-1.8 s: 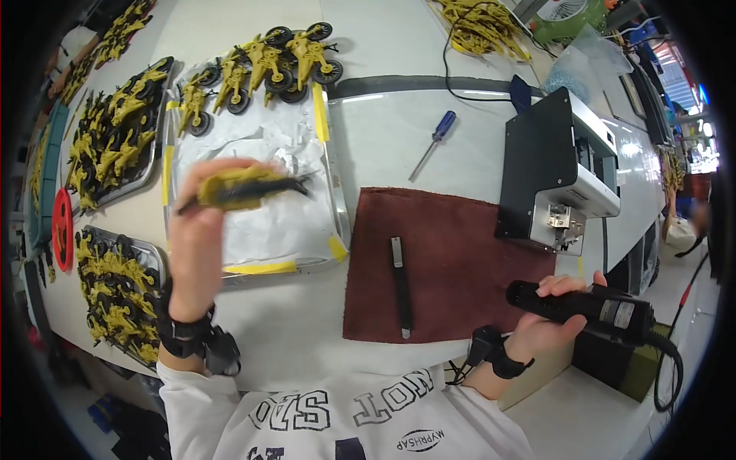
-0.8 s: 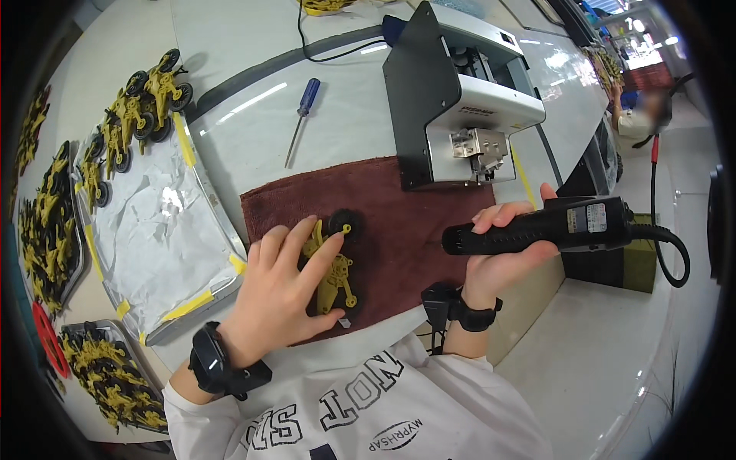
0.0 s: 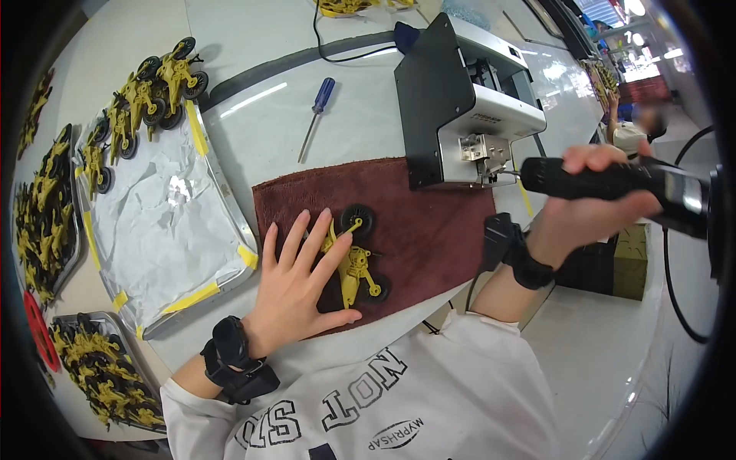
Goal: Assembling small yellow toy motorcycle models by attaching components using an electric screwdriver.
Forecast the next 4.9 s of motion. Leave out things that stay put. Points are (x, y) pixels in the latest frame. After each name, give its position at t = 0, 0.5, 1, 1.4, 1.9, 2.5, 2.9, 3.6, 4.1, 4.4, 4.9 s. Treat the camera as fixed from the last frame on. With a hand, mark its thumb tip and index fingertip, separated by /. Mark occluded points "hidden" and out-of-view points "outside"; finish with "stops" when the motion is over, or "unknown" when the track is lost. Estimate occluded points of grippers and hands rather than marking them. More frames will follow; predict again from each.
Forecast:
black electric screwdriver: (615, 184) (556, 289) (483, 281) (433, 281) (603, 170) (503, 215) (464, 168) (597, 161) (506, 303) (482, 258) (588, 263)
left hand: (354, 312)/(347, 236) (357, 310)/(349, 238) (353, 313)/(352, 263) (351, 314)/(349, 271) (359, 311)/(355, 255) stops
right hand: (657, 213)/(630, 134) (590, 362)/(594, 215) (485, 377)/(498, 185) (380, 359)/(367, 205) (651, 189)/(622, 127) (548, 301)/(491, 125) (436, 203)/(425, 118) (633, 157)/(596, 116) (517, 387)/(498, 229) (468, 327)/(458, 197) (624, 324)/(621, 206)

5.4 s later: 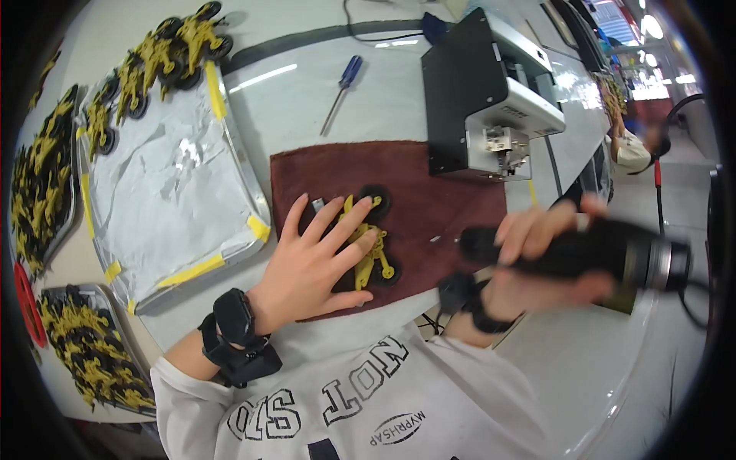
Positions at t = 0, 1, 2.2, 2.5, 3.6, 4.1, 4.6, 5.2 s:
black electric screwdriver: (575, 251) (490, 336) (514, 331) (504, 307) (543, 236) (563, 292) (610, 222) (571, 289)
yellow toy motorcycle: (99, 121) (99, 121) (99, 121) (99, 121) (99, 121) (97, 130) (351, 244) (364, 251)
right hand: (612, 297)/(589, 187) (432, 406)/(441, 306) (491, 398)/(522, 286) (481, 345)/(506, 255) (547, 226)/(558, 198) (574, 293)/(586, 260) (645, 283)/(637, 173) (611, 351)/(604, 225)

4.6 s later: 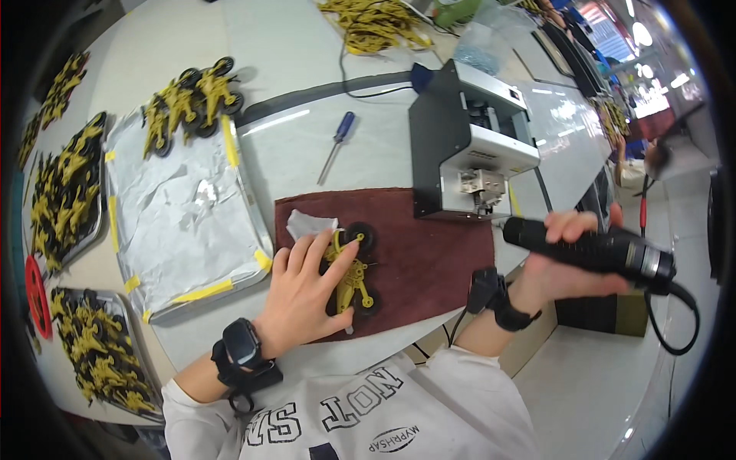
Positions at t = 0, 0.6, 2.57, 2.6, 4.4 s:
black electric screwdriver: (587, 250) (533, 312) (594, 217) (591, 206) (484, 296)
left hand: (343, 312)/(357, 249) (355, 322)/(360, 249) (355, 319)/(359, 262) (355, 319)/(360, 261) (351, 301)/(352, 289)
right hand: (626, 304)/(614, 199) (580, 370)/(562, 251) (643, 274)/(610, 172) (637, 258)/(599, 166) (566, 341)/(509, 242)

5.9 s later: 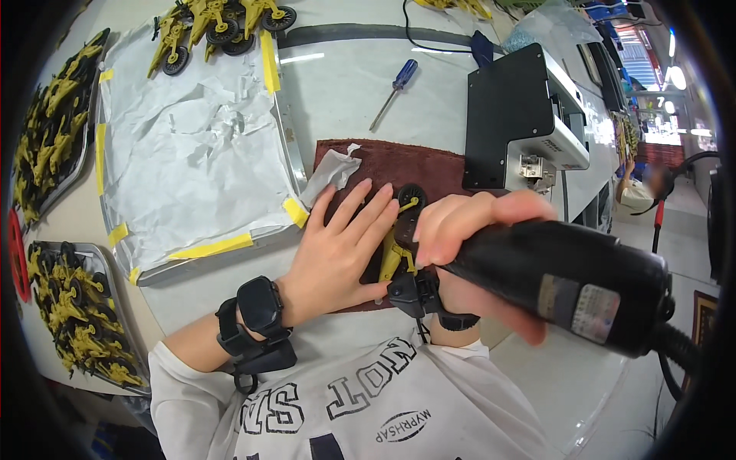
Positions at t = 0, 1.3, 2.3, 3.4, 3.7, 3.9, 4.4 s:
black electric screwdriver: (541, 274) (568, 299) (567, 294) (579, 254) (577, 270) (570, 304) (550, 301)
left hand: (380, 280)/(396, 205) (393, 288)/(402, 209) (385, 286)/(399, 209) (385, 291)/(403, 209) (388, 293)/(404, 212) (394, 291)/(406, 246) (387, 280)/(388, 271)
right hand: (528, 359)/(515, 179) (582, 381)/(599, 249) (572, 359)/(578, 236) (608, 293)/(589, 219) (607, 312)/(591, 231) (607, 354)/(606, 267) (600, 354)/(589, 255)

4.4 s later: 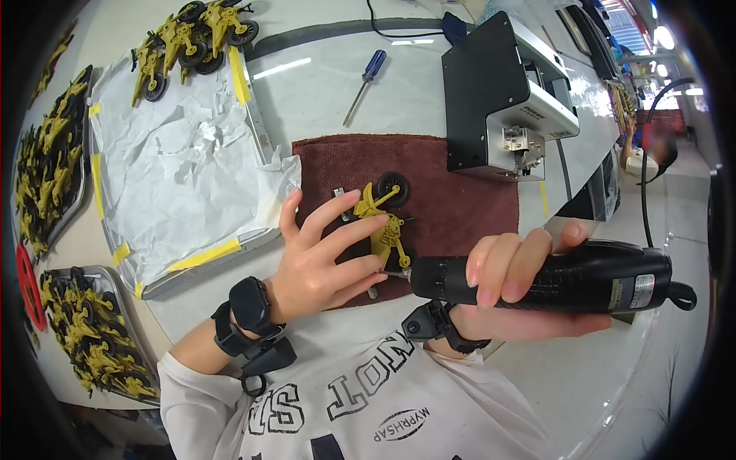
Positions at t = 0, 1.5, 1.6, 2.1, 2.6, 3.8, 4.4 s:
black electric screwdriver: (543, 278) (505, 326) (498, 323) (500, 324) (638, 176) (555, 312) (531, 301)
left hand: (376, 273)/(373, 263) (380, 279)/(389, 220) stops
right hand: (608, 332)/(579, 222) (485, 416)/(472, 248) (480, 418)/(464, 247) (476, 400)/(459, 273) (685, 211)/(648, 133) (573, 381)/(570, 262) (521, 379)/(520, 256)

